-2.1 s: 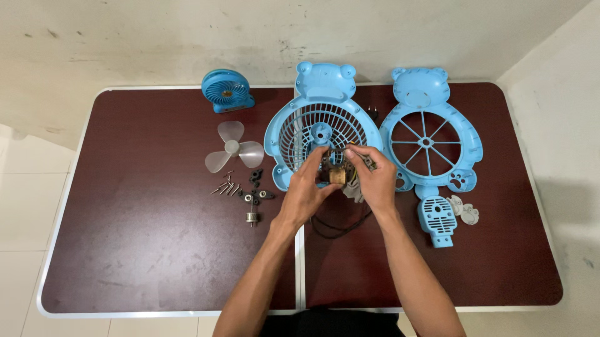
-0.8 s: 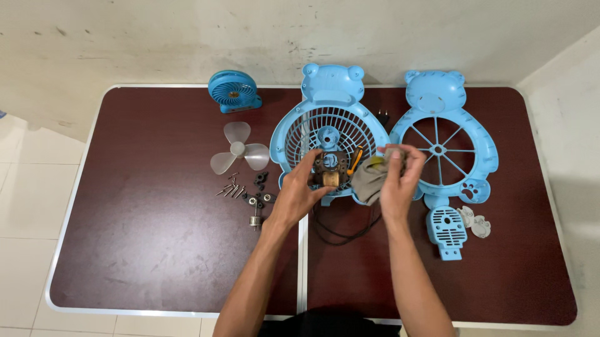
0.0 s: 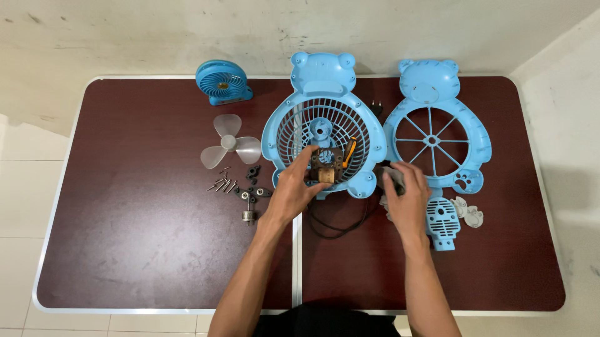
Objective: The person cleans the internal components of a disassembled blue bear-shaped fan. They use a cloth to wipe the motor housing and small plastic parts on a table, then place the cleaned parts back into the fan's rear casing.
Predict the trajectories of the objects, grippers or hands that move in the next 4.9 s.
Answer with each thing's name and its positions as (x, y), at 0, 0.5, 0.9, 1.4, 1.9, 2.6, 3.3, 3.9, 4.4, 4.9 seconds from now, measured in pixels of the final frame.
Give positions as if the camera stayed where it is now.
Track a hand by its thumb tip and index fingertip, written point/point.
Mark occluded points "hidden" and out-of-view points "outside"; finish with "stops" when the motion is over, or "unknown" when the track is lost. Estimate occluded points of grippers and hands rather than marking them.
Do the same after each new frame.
motor stator with copper coil: (326, 167) (326, 171) (324, 171) (322, 169) (324, 156) (323, 157) (303, 137) (298, 142) (292, 137) (290, 146)
grey-beige cloth: (392, 190) (361, 203) stops
left hand: (330, 186)/(318, 147) (328, 189)/(315, 150) (327, 190)/(314, 151) (324, 187)/(312, 145) (320, 174)/(314, 130) (319, 166)/(314, 134) (291, 145)/(290, 122) (280, 155)/(283, 135) (315, 167)/(313, 151) (345, 199)/(347, 186)
right hand: (385, 176)/(394, 164) (327, 189)/(337, 149) (332, 195)/(334, 150) (329, 193)/(332, 143) (327, 175)/(329, 133) (328, 175)/(329, 136) (336, 160)/(338, 138) (339, 146)/(339, 136) (353, 135)/(352, 127) (379, 177)/(390, 160)

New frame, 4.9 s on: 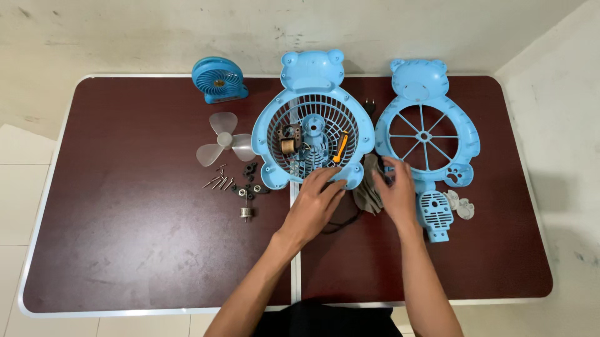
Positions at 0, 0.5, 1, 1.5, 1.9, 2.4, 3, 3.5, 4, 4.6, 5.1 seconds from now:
grey-beige cloth: (367, 189) (368, 198) (354, 209) (285, 190) (276, 168) (270, 158) (266, 157) (264, 171) (265, 168) (282, 167) (294, 174)
small black plastic ring: (250, 178) (250, 178) (250, 178) (250, 178) (250, 181) (249, 184) (253, 168) (285, 172) (288, 175) (304, 176) (309, 176)
left hand: (342, 194)/(343, 181) (338, 203)/(338, 193) (348, 203)/(342, 172) (308, 193)/(306, 168) (241, 189)/(238, 184) (250, 185)/(240, 184) (254, 174)/(252, 167) (284, 174)/(285, 171) (287, 181)/(284, 173) (304, 184)/(304, 166) (304, 181)/(307, 171)
right hand: (374, 173)/(384, 156) (373, 184)/(383, 178) (365, 179)/(376, 170) (314, 173)/(319, 157) (310, 156)/(313, 143) (304, 156)/(307, 142) (300, 156)/(301, 145) (288, 177)/(291, 169) (304, 172)/(311, 161) (316, 174)/(314, 166) (317, 173)/(317, 170)

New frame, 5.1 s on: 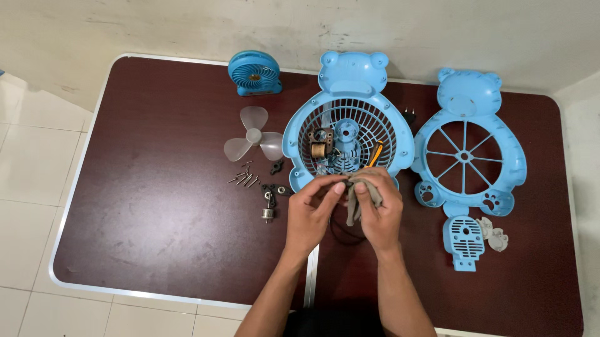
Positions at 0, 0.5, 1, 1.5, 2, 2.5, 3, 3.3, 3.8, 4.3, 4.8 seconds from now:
grey-beige cloth: (361, 196) (355, 193) (350, 186) (339, 189) (339, 195) (339, 197) (330, 198) (331, 198) (342, 179) (349, 181) (349, 181)
small black plastic ring: (347, 183) (343, 185) (335, 182) (328, 183) (329, 190) hidden hidden hidden (256, 193) stops
left hand: (341, 186)/(345, 177) (339, 186)/(344, 181) (335, 190)/(336, 174) (327, 189)/(328, 180) (329, 196)/(327, 190) (324, 196)/(325, 189) (321, 193)/(320, 192) (318, 196)/(319, 194) (256, 195)/(255, 189) (257, 200)/(254, 192) (273, 177)/(267, 168)
right hand: (357, 181)/(356, 177) (351, 183)/(349, 177) (344, 183)/(350, 176) (334, 187)/(339, 177) (336, 190)/(337, 185) (331, 193)/(334, 187) (326, 192)/(327, 187) (326, 184)/(325, 186) (341, 168)/(346, 159) (348, 167)/(354, 160) (349, 168)/(356, 161)

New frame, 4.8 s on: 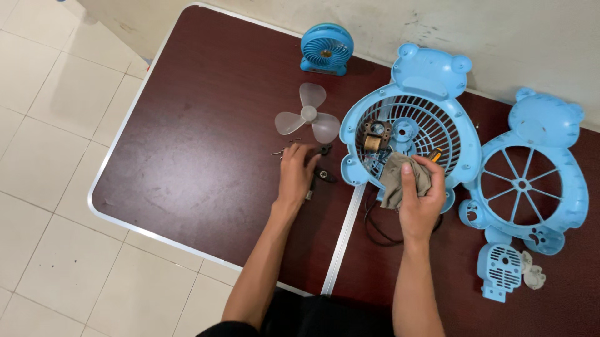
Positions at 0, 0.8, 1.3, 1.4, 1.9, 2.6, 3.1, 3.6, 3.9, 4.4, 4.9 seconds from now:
grey-beige cloth: (402, 179) (376, 181) (383, 192) (382, 195) (384, 195) (384, 187) (393, 191) (385, 196) stops
black plastic bearing bracket: (323, 151) (359, 170) (371, 179) (374, 183) (379, 181) (368, 181) (367, 180) (374, 177) (371, 180) stops
left hand: (317, 158)/(313, 148) (359, 184)/(356, 164) (365, 191)/(366, 172) (364, 194)/(368, 177) (368, 191)/(374, 178) (366, 183)/(365, 173) (364, 180)/(366, 172) (372, 187)/(373, 170) (370, 187)/(370, 173) (372, 193)/(372, 179) (369, 190)/(370, 168)
right hand: (406, 166)/(414, 160) (369, 180)/(379, 167) (377, 184)/(380, 173) (375, 188)/(377, 175) (382, 184)/(380, 176) (373, 189)/(383, 176) (399, 185)/(401, 174) (386, 181)/(389, 175) (377, 185)/(384, 176) (377, 194)/(381, 185) (378, 189)/(380, 180)

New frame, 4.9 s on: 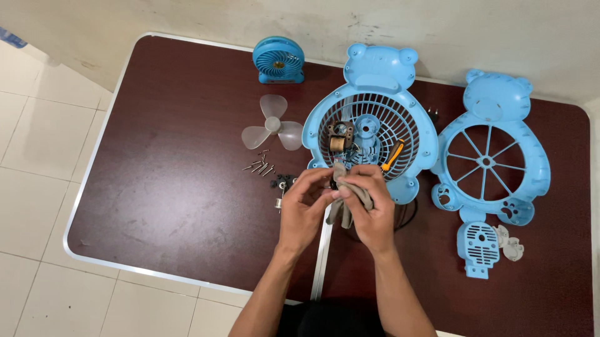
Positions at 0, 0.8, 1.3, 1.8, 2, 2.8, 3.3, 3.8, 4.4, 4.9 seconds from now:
grey-beige cloth: (349, 196) (361, 196) (365, 202) (359, 204) (362, 204) (351, 207) (340, 208) (341, 205) (357, 195) (362, 197)
small black plastic ring: (274, 183) (274, 183) (274, 183) (274, 183) (274, 183) (274, 183) hidden hidden (270, 184) (292, 173)
black plastic bearing bracket: (335, 183) (350, 188) (357, 192) (352, 189) (354, 191) (331, 187) (316, 188) (319, 185) (348, 170) (352, 169)
left hand: (337, 191)/(334, 169) (349, 201)/(347, 173) (359, 204)/(358, 181) (351, 199)/(353, 177) (349, 200)/(355, 178) (318, 185)/(324, 174) (302, 184)/(308, 177) (305, 186)/(310, 178) (275, 186)/(272, 178) (292, 181)/(293, 172)
right hand: (344, 189)/(346, 180) (358, 179)/(357, 174) (362, 184)/(364, 173) (355, 190)/(360, 170) (361, 182)/(360, 174) (346, 184)/(342, 187) (328, 192)/(327, 189) (331, 187)/(331, 178) (361, 172)/(361, 167) (364, 173)/(365, 166)

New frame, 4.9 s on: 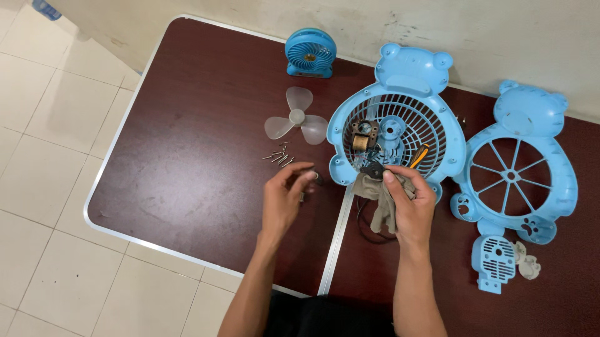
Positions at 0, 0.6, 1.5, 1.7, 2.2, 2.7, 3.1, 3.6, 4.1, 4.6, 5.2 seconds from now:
grey-beige cloth: (381, 198) (394, 209) (397, 210) (395, 212) (394, 213) (393, 213) (389, 215) stops
small black plastic ring: (312, 168) (371, 181) (380, 179) (381, 176) (391, 181) (394, 181) (391, 181) (394, 182) (393, 189) (386, 179) (389, 182)
black plastic bearing bracket: (373, 169) (388, 178) (386, 178) (385, 178) (390, 177) (392, 179) (389, 180) (391, 182) (393, 190) (388, 180) (391, 183)
left hand: (310, 177)/(312, 167) (361, 187)/(370, 171) (378, 197)/(377, 185) (376, 194)/(377, 183) (380, 193)/(384, 171) (380, 189)/(382, 179) (381, 191)/(378, 188) (386, 194)/(387, 179) (383, 194)/(387, 183) (374, 184)/(376, 173) (380, 186)/(381, 180)
right hand: (385, 175)/(387, 168) (403, 184)/(402, 178) (393, 189)/(400, 180) (395, 189)/(401, 180) (397, 187)/(402, 180) (398, 188)/(401, 180) (394, 189)/(397, 183) (398, 190)/(400, 182) (401, 190)/(397, 184) (382, 195)/(392, 178) (388, 194)/(394, 178)

